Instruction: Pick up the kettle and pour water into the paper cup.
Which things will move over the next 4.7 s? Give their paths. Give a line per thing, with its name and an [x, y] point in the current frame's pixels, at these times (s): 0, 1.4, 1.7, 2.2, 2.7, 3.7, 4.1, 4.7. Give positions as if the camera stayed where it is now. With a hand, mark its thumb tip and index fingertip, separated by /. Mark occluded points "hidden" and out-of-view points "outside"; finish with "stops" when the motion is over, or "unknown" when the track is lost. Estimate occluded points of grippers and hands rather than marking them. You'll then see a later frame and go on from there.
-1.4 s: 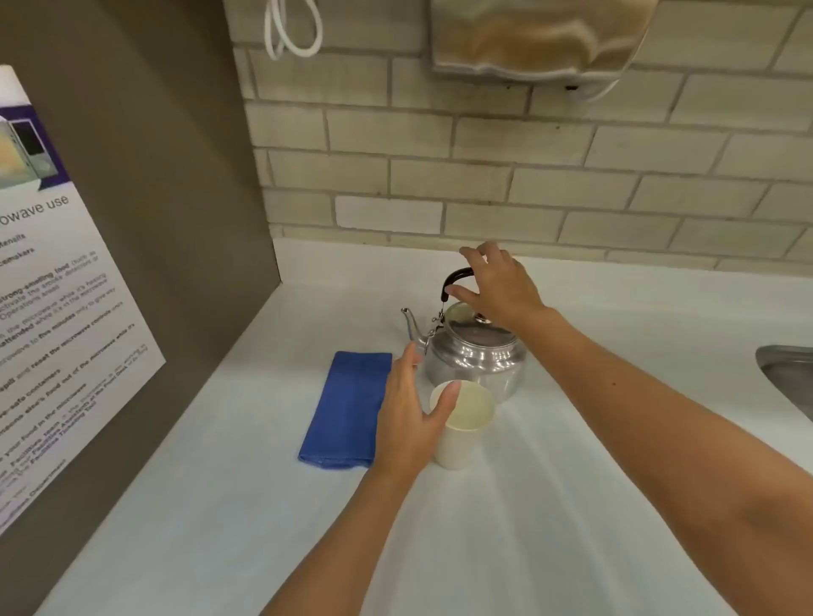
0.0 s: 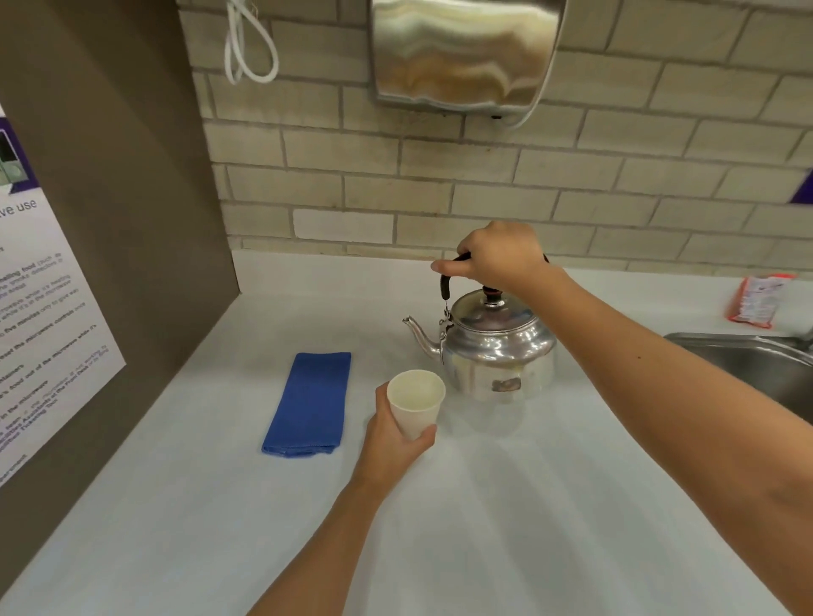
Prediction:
silver kettle with black handle: [497, 348] [529, 368] [532, 370] [529, 373] [533, 374] [540, 373] stops
right hand: [435, 263]/[483, 271] [427, 298]/[479, 287] [430, 300]/[482, 291] [426, 301]/[479, 291] [426, 302]/[478, 290] [434, 311]/[484, 287] [435, 309]/[485, 288] [431, 309]/[478, 284]

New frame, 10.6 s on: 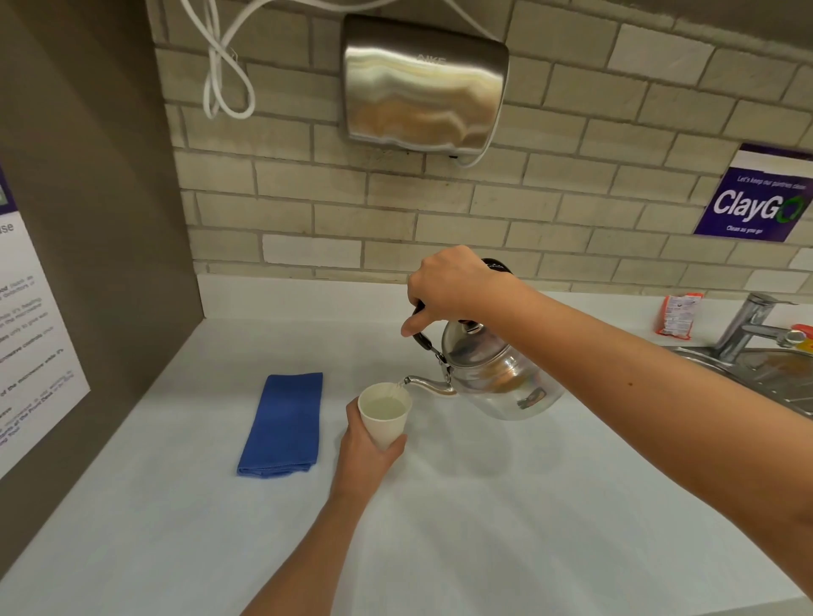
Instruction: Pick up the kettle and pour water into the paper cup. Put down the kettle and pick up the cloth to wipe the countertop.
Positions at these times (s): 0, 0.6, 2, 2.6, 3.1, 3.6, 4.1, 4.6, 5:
silver kettle with black handle: [500, 367] [496, 368] [493, 363] [491, 362] [488, 361] [413, 359] [395, 358] [404, 378] [386, 363]
white paper cup: [384, 413] [384, 413] [384, 414] [385, 414] [385, 413] [386, 412] [385, 412] [389, 439] [378, 422]
left hand: [409, 436]/[366, 396] [410, 436]/[367, 395] [410, 435]/[367, 397] [410, 435]/[368, 395] [410, 437]/[369, 397] [412, 437]/[370, 398] [412, 437]/[371, 400] [419, 467]/[379, 417] [389, 491]/[356, 436]
right hand: [397, 327]/[436, 301] [392, 330]/[425, 303] [391, 329]/[422, 301] [389, 329]/[422, 302] [415, 307]/[454, 299] [378, 288]/[414, 301] [363, 292]/[399, 303] [378, 310]/[412, 329] [409, 340]/[425, 318]

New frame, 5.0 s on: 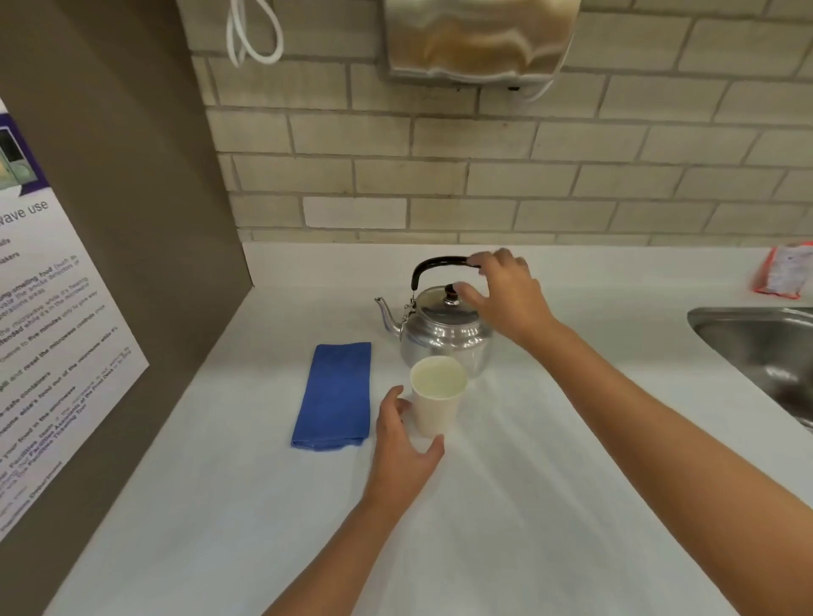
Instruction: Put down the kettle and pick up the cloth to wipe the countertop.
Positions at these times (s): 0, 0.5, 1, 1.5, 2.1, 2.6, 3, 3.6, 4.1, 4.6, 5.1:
folded blue cloth: [335, 395] [323, 376] [323, 359] [317, 376] [325, 386] [307, 415] [354, 460] [396, 491] [424, 507] [533, 456] [542, 433]
left hand: [444, 438]/[407, 386] [368, 354]/[357, 333] [338, 346]/[333, 323] [336, 364]/[341, 338] [345, 372]/[348, 346] [331, 397]/[333, 368] [381, 436]/[377, 398] [417, 457]/[392, 418] [338, 400]/[327, 382] [353, 411]/[342, 384] [360, 398]/[351, 377]
right hand: [456, 284]/[471, 259] [475, 431]/[497, 402] [475, 435]/[495, 398] [475, 437]/[495, 399] [473, 436]/[495, 399] [475, 437]/[496, 400] [475, 438]/[495, 402] [474, 436]/[494, 400] [385, 468]/[386, 429] [504, 432]/[503, 395] [510, 413]/[515, 378]

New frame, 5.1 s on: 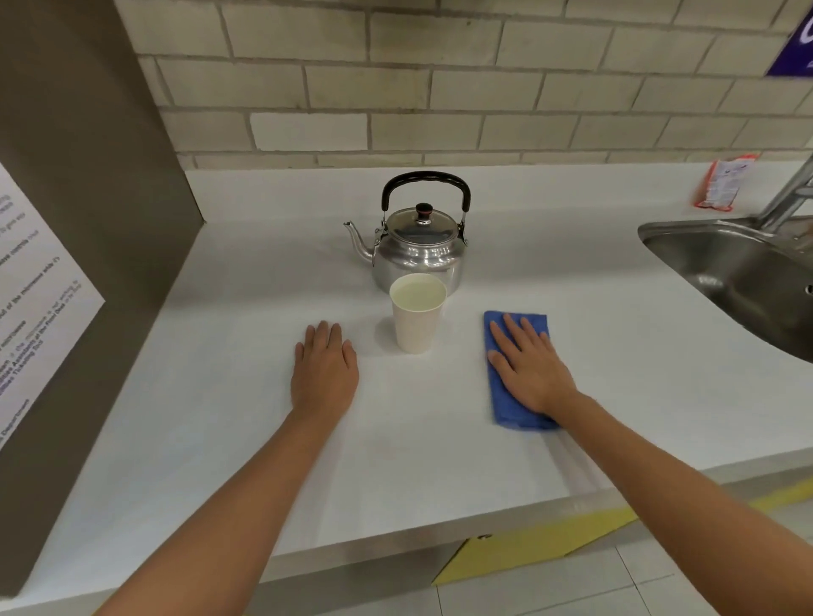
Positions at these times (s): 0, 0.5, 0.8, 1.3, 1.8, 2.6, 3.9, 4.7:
folded blue cloth: [521, 370] [521, 333] [498, 334] [496, 275] [503, 300] [509, 367] [475, 425] [365, 430]
left hand: [342, 343]/[332, 323] [353, 312]/[341, 298] [351, 300]/[340, 292] [350, 300]/[339, 285] [353, 307]/[344, 291] [355, 347]/[343, 322] [334, 374]/[333, 350] [383, 393]/[371, 356]
right hand: [491, 353]/[495, 321] [499, 320]/[492, 294] [471, 322]/[474, 295] [473, 264]/[475, 246] [479, 293]/[478, 269] [489, 355]/[475, 327] [442, 408]/[457, 366] [455, 378]/[451, 347]

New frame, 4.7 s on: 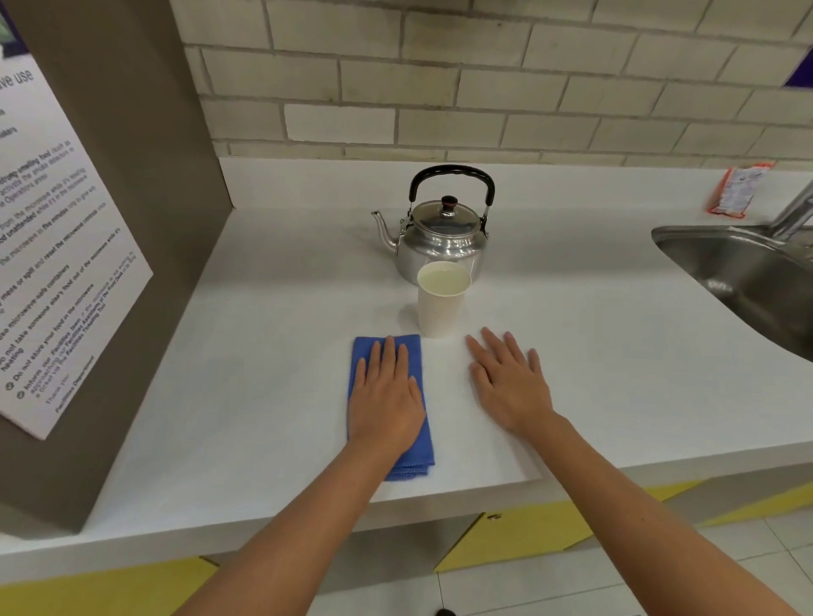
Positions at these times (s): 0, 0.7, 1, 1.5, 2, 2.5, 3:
folded blue cloth: [389, 406] [312, 343] [360, 360] [348, 309] [342, 305] stops
left hand: [407, 373]/[396, 337] [327, 318]/[313, 292] [374, 335]/[364, 306] [363, 290]/[351, 266] [355, 284]/[348, 262] [359, 285]/[351, 263] [368, 304]/[350, 285]
right hand: [475, 362]/[471, 333] [476, 362]/[469, 333] [477, 362]/[470, 333] [476, 361]/[468, 331] [477, 360]/[469, 332] [477, 360]/[468, 330] [487, 330]/[477, 346]

